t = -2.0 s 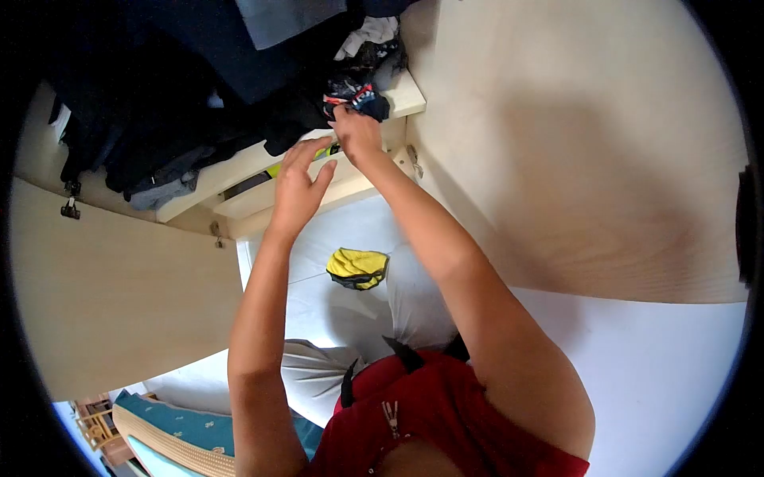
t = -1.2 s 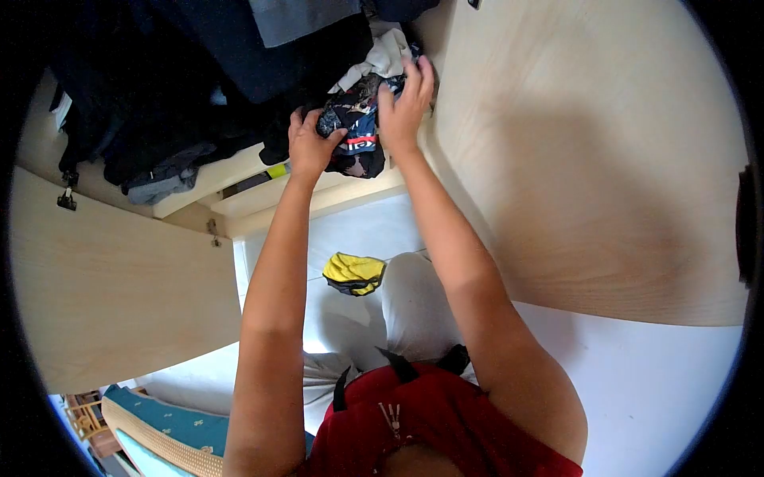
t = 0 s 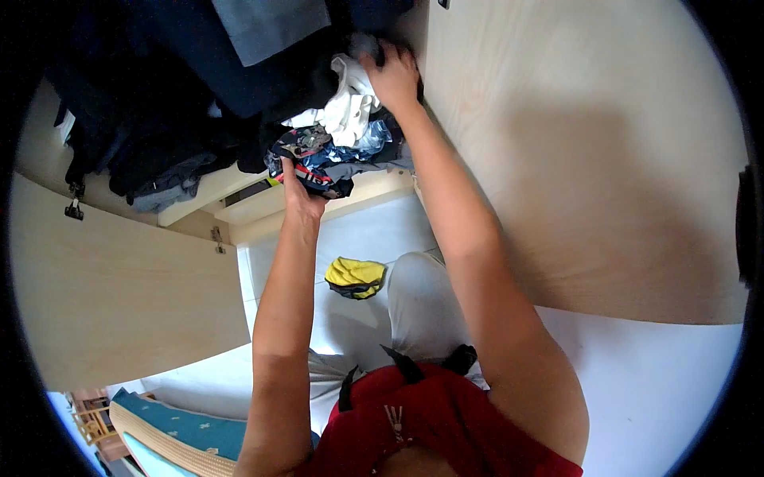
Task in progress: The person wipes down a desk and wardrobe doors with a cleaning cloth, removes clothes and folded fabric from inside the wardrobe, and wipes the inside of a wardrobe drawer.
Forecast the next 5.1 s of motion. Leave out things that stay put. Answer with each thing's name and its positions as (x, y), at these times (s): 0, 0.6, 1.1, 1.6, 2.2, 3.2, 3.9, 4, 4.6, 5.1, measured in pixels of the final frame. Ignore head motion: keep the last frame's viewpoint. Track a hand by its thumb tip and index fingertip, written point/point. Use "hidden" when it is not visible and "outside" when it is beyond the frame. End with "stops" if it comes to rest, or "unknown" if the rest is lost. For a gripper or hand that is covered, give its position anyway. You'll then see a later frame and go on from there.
bundle of black, white and patterned clothes: (334, 122) (335, 135) (323, 150) (327, 147) (303, 158) (244, 209) outside outside hidden hidden
left hand: (282, 154)/(311, 148) (300, 160)/(318, 149) (297, 179)/(316, 168) (297, 172)/(319, 159) (283, 189)/(308, 172) (237, 232)/(253, 224) (198, 459)/(194, 462) (201, 459)/(196, 464) (226, 254)/(218, 234) (314, 97)/(319, 67)
right hand: (361, 58)/(388, 41) (344, 120)/(358, 109) (335, 142)/(351, 137) (346, 106)/(372, 70) (326, 152)/(324, 119) (259, 210)/(248, 158) (166, 467)/(137, 457) (165, 394)/(148, 385) (326, 117)/(336, 99) (323, 116)/(335, 97)

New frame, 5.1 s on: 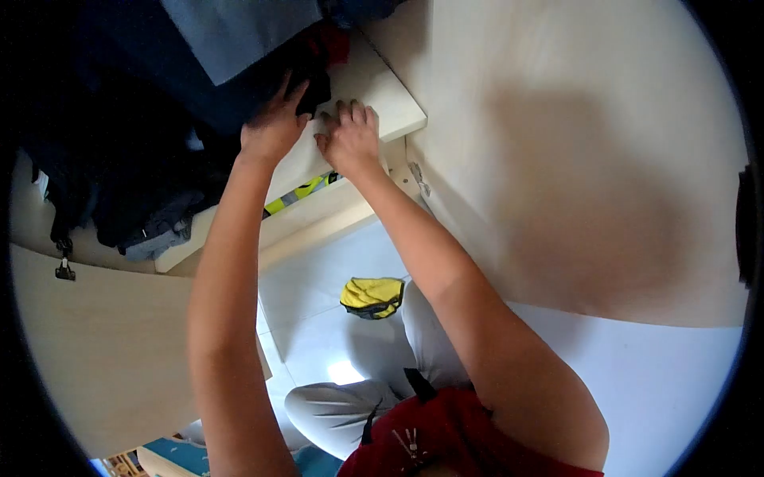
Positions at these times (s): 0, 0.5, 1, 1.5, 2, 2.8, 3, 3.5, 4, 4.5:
red garment: (335, 45) (335, 45) (335, 45) (335, 45) (335, 45) (335, 45) (322, 42) (309, 36) hidden hidden
left hand: (306, 114)/(307, 79) (277, 137)/(270, 114) (293, 159)/(282, 142) (291, 158)/(279, 143) (293, 158)/(282, 141) (295, 159)/(284, 140) (294, 158)/(285, 138) (295, 156)/(284, 137) (280, 168)/(268, 150) (268, 179)/(260, 166)
right hand: (319, 134)/(328, 111) (321, 135)/(330, 115) (338, 74)/(344, 60) (334, 66)/(336, 53) (329, 67)/(327, 55) (307, 75)/(307, 51) (314, 57)/(336, 31) (287, 55)/(295, 35) (339, 70)/(351, 55) (370, 56)/(379, 42)

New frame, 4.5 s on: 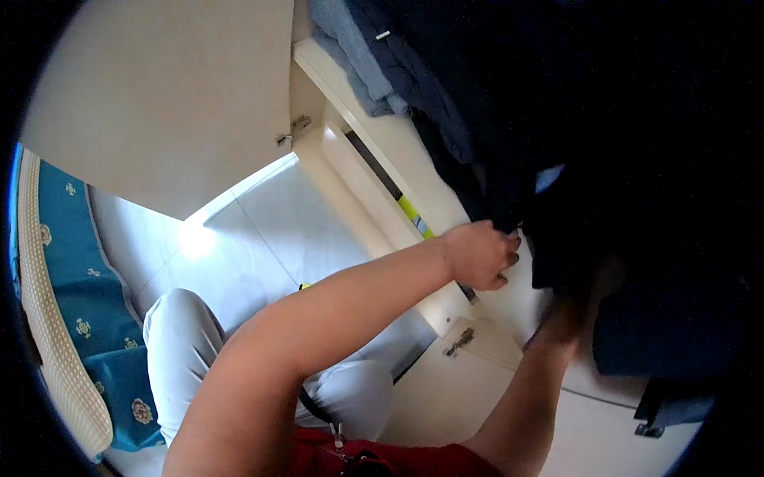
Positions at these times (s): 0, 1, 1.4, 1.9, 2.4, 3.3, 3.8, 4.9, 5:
blue and white camouflage jacket: hidden hidden (576, 345) (513, 369) (508, 363) (378, 319) (263, 297) hidden hidden
red garment: hidden (552, 276) (565, 296) (572, 319) (571, 332) stops
left hand: (501, 281)/(508, 258) (504, 281)/(513, 255) (509, 295)/(495, 252) (500, 312)/(496, 257) (481, 371)/(502, 321) (244, 332)/(269, 299) (124, 291)/(149, 238) unknown
right hand: (572, 300)/(581, 300) (573, 286)/(580, 287) (554, 330)/(545, 332) (470, 359)/(464, 364) (415, 363)/(418, 359) (532, 273)/(551, 249) (535, 262)/(545, 251) (544, 266)/(553, 243) (544, 269)/(554, 246)

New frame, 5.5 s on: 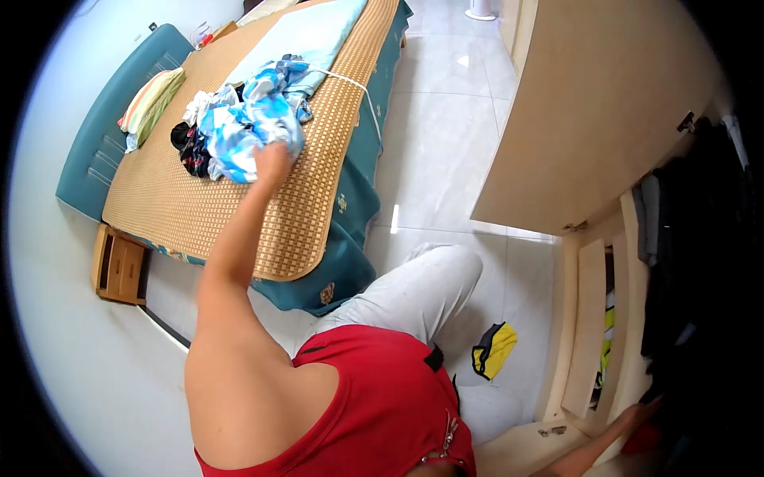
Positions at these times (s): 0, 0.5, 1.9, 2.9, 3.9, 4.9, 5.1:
blue and white camouflage jacket: (253, 129) (318, 143) (457, 50) (533, 123) (524, 108) (540, 156) (543, 166)
left hand: (291, 155)/(284, 156) (293, 144)/(278, 127) outside outside outside unknown
right hand: (650, 401)/(666, 393) (649, 403)/(664, 394) (520, 172)/(576, 131) unknown

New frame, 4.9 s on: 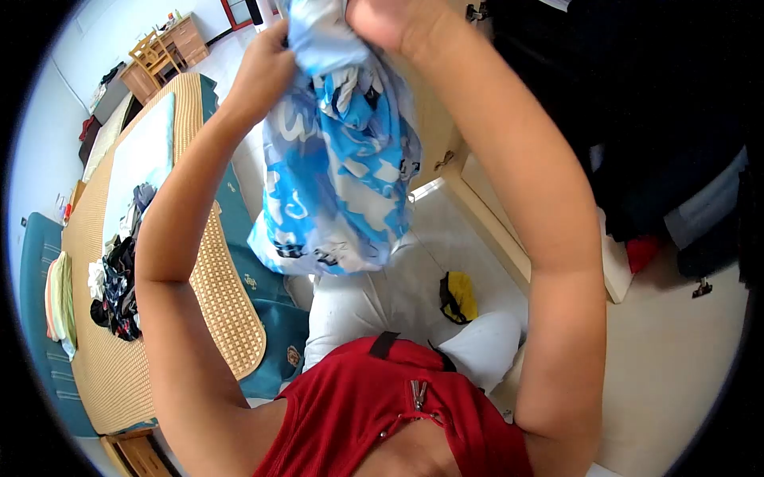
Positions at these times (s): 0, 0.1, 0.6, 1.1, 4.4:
blue and white camouflage jacket: (335, 143) (338, 147) (266, 150) (292, 84) (466, 124)

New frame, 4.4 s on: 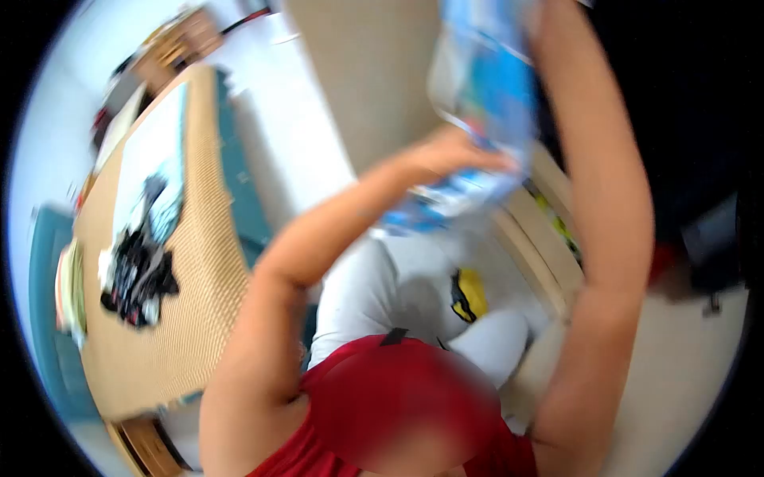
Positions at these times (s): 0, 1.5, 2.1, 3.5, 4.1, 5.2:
blue and white camouflage jacket: (480, 119) (192, 252) (231, 232) stops
left hand: (510, 169)/(510, 151) (198, 282)/(183, 282) (206, 255)/(187, 249) (534, 270)/(542, 268) (590, 245)/(609, 238) (649, 190)/(661, 176)
right hand: outside (585, 186)/(600, 163) (624, 239)/(639, 235) (635, 263)/(636, 261) (633, 257)/(640, 259) (637, 260)/(647, 259)

